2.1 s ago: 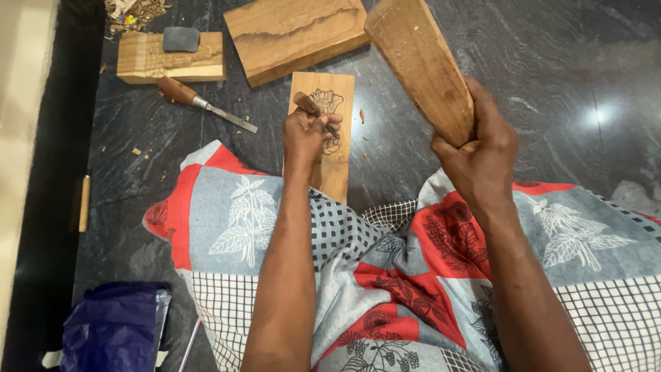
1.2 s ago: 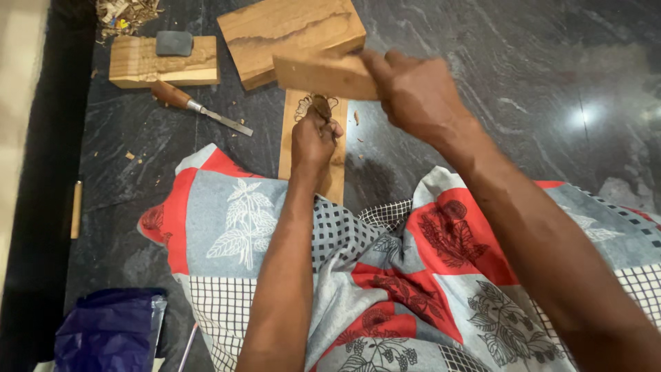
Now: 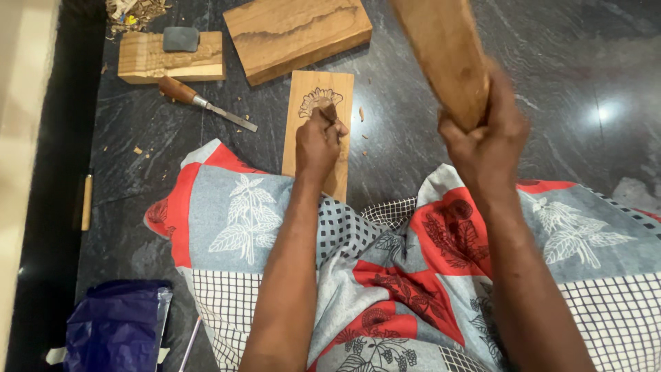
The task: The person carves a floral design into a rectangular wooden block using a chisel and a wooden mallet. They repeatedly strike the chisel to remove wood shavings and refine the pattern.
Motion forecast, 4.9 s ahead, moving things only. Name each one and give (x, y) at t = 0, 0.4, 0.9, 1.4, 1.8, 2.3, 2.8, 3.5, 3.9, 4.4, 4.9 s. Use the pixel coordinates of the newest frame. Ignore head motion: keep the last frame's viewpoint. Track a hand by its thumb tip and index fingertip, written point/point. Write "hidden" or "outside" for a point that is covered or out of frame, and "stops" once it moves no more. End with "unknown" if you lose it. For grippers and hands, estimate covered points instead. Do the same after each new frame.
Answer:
wooden mallet: (446, 54) (367, 82) (441, 89) (433, 94) (429, 94) (425, 97) (430, 59) (336, 83) (419, 37) (446, 40) (441, 40)
small dark-handled chisel: (329, 116) (333, 120) (316, 114) (319, 105) (322, 106) (323, 104) (320, 105) (327, 111) (302, 106) (319, 108) (321, 110)
left hand: (333, 124)/(336, 121) (336, 127)/(340, 123) (325, 125)/(328, 122) (327, 126)/(332, 123) (328, 127)/(333, 124) (327, 125)/(333, 122) (328, 126)/(332, 123) (330, 130)/(336, 129) (318, 118)/(320, 113) (334, 126)/(334, 126) (335, 125)/(336, 125)
right hand: (450, 111)/(482, 60) (414, 123)/(418, 81) (442, 149)/(468, 111) (441, 150)/(460, 114) (438, 151)/(458, 116) (435, 152)/(454, 116) (434, 124)/(457, 81) (392, 87)/(390, 61) (431, 96)/(458, 59) (443, 93)/(474, 57) (434, 86)/(466, 45)

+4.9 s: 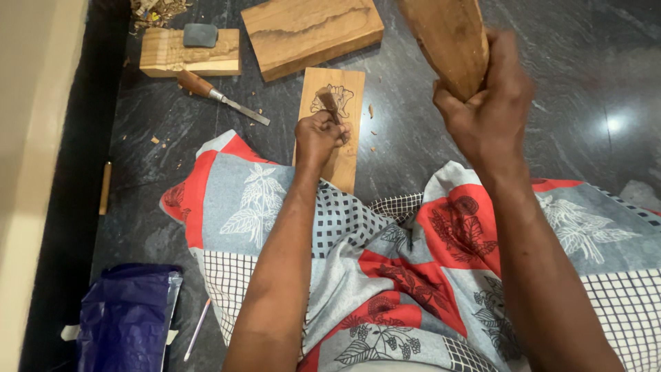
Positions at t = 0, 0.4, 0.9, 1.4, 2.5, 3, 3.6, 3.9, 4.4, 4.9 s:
wooden mallet: (450, 39) (364, 76) (431, 40) (431, 38) (453, 28) (388, 44) (352, 71) (433, 87) (410, 140) (407, 137)
small dark-handled chisel: (332, 110) (342, 109) (329, 107) (336, 108) (337, 108) (332, 106) (344, 113) (294, 105) (307, 97) (329, 106)
left hand: (344, 125)/(345, 124) (345, 129)/(346, 126) (341, 121)/(343, 120) (349, 124)/(348, 124) (350, 122)/(348, 124) (348, 121)/(346, 123) (354, 125)/(351, 125) (316, 109)/(317, 112) (316, 109)/(318, 107) (332, 126)/(337, 120)
right hand: (443, 84)/(474, 44) (415, 104)/(414, 79) (444, 96)/(469, 53) (444, 85)/(468, 44) (453, 65)/(485, 22) (422, 102)/(435, 64) (413, 93)/(416, 73) (429, 145)/(449, 124) (400, 176)/(410, 169) (398, 174)/(407, 168)

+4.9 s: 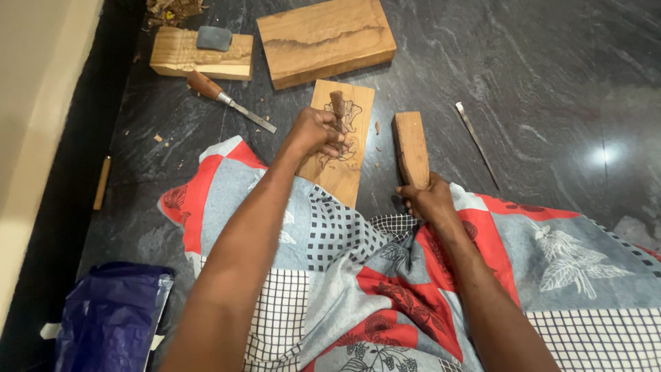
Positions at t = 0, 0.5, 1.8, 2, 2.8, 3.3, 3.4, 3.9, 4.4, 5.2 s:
wooden mallet: (412, 153) (412, 151) (392, 94) (467, 71) (502, 71) (461, 89) (460, 110) (454, 114) (507, 56) (448, 117)
small dark-handled chisel: (339, 116) (343, 118) (359, 122) (345, 116) (361, 126) (345, 108) (344, 111) (350, 116) (357, 120) (348, 115)
left hand: (340, 136)/(345, 131) (341, 138)/(348, 132) (349, 142)/(354, 143) (344, 137)/(350, 133) (349, 145)/(356, 144) (347, 131)/(353, 126) (345, 131)/(351, 124) (347, 138)/(352, 135) (349, 142)/(354, 142) (347, 135)/(352, 130)
right hand: (401, 189)/(410, 184) (400, 188)/(410, 181) (430, 127)/(440, 99) (443, 131)/(467, 107) (456, 119)/(489, 95) (444, 152)/(469, 127) (445, 164)/(469, 142) (438, 169)/(462, 152) (446, 111)/(472, 84) (434, 170)/(459, 151)

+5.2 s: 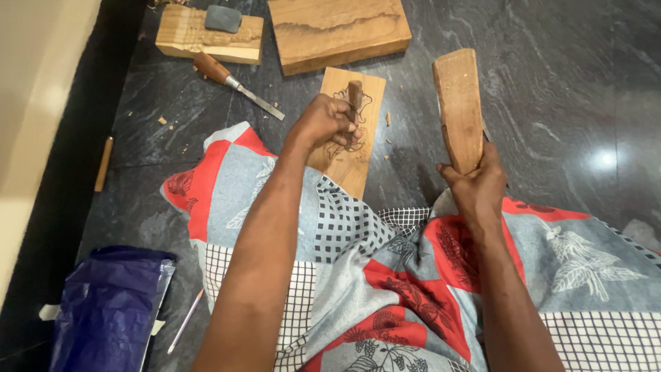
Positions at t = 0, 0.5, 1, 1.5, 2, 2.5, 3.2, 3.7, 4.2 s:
wooden mallet: (459, 112) (460, 109) (468, 102) (396, 96) (416, 154) (414, 156) (414, 155) (447, 126) (497, 63)
small dark-handled chisel: (354, 104) (356, 106) (357, 106) (365, 112) (345, 96) (357, 102) (362, 107) (371, 118) (369, 121)
left hand: (352, 125)/(357, 121) (351, 127)/(357, 124) (351, 128)/(357, 128) (353, 130)/(358, 133) (350, 104)/(354, 103) (357, 114)/(360, 120) (360, 120)/(362, 127) (363, 128)/(366, 136) (360, 132)/(362, 138)
right hand: (441, 165)/(467, 147) (442, 163)/(467, 147) (444, 158)/(471, 144) (437, 127)/(451, 107) (410, 196)/(421, 182) (404, 196)/(415, 185) (405, 197)/(414, 186) (432, 166)/(450, 147) (442, 134)/(468, 115)

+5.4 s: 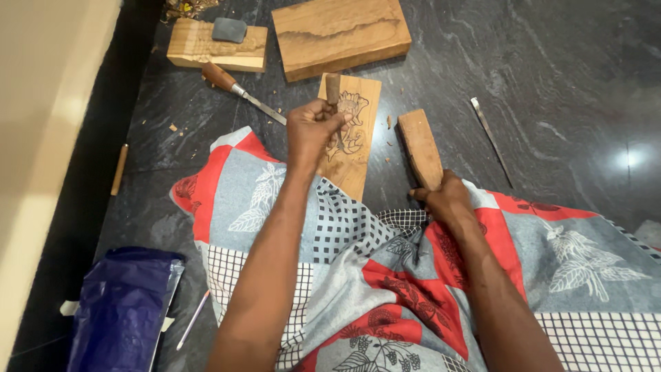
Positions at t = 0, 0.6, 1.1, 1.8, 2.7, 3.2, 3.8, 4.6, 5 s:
wooden mallet: (421, 152) (417, 151) (418, 150) (443, 148) stops
small dark-handled chisel: (335, 103) (308, 110) (285, 110) (448, 137) (453, 132) (474, 141) stops
wooden block with floral design: (346, 136) (346, 136) (346, 136) (346, 136) (350, 136) (382, 138) (374, 165) (358, 183) (370, 165)
left hand: (347, 112)/(342, 113) (308, 98)/(311, 101) (284, 100)/(283, 100) (384, 143)/(380, 130) (348, 183)/(305, 131) (372, 158)/(354, 151) (334, 179)/(340, 115) (350, 228)/(313, 196) (241, 93)/(207, 81)
right hand: (413, 192)/(429, 182) (415, 191)/(441, 176) (418, 189)/(441, 170) (444, 156)/(446, 149) (426, 154)/(437, 147) (369, 196)/(425, 154) (408, 205)/(420, 145) (360, 244)/(355, 242) (364, 230)/(359, 231)

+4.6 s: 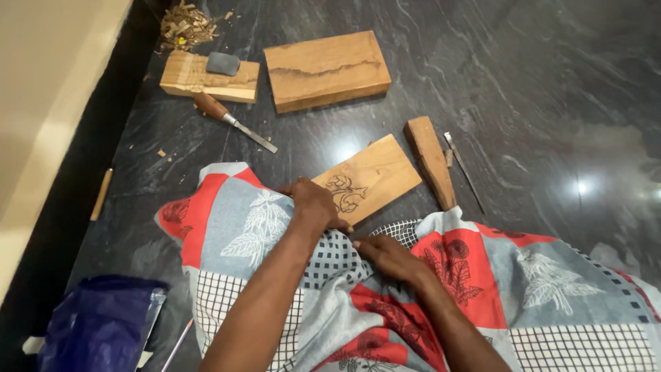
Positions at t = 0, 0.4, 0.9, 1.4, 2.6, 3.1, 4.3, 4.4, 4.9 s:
wooden mallet: (432, 162) (432, 162) (432, 162) (451, 143) (449, 156) hidden (554, 114) (552, 114) (548, 116)
wooden block with floral design: (359, 186) (372, 170) stops
large chisel with orange-brown handle: (233, 122) (256, 114) (259, 103) (375, 62) (439, 115) (435, 124) (427, 106) (427, 107) (435, 124)
left hand: (349, 229)/(315, 200) (259, 104)/(229, 92) (245, 76)/(243, 83) (398, 50)/(395, 44) (454, 134)/(454, 125) (444, 139)/(447, 125) (455, 123)/(438, 117) (453, 124)/(437, 120) (450, 141)/(450, 130)
right hand: (357, 245)/(351, 245) (360, 234)/(355, 236) (454, 176)/(469, 165) (453, 188)/(471, 177) (445, 189)/(448, 185) (613, 125)/(604, 140) (509, 177)/(537, 172) (508, 177)/(535, 172) (505, 178)/(531, 174)

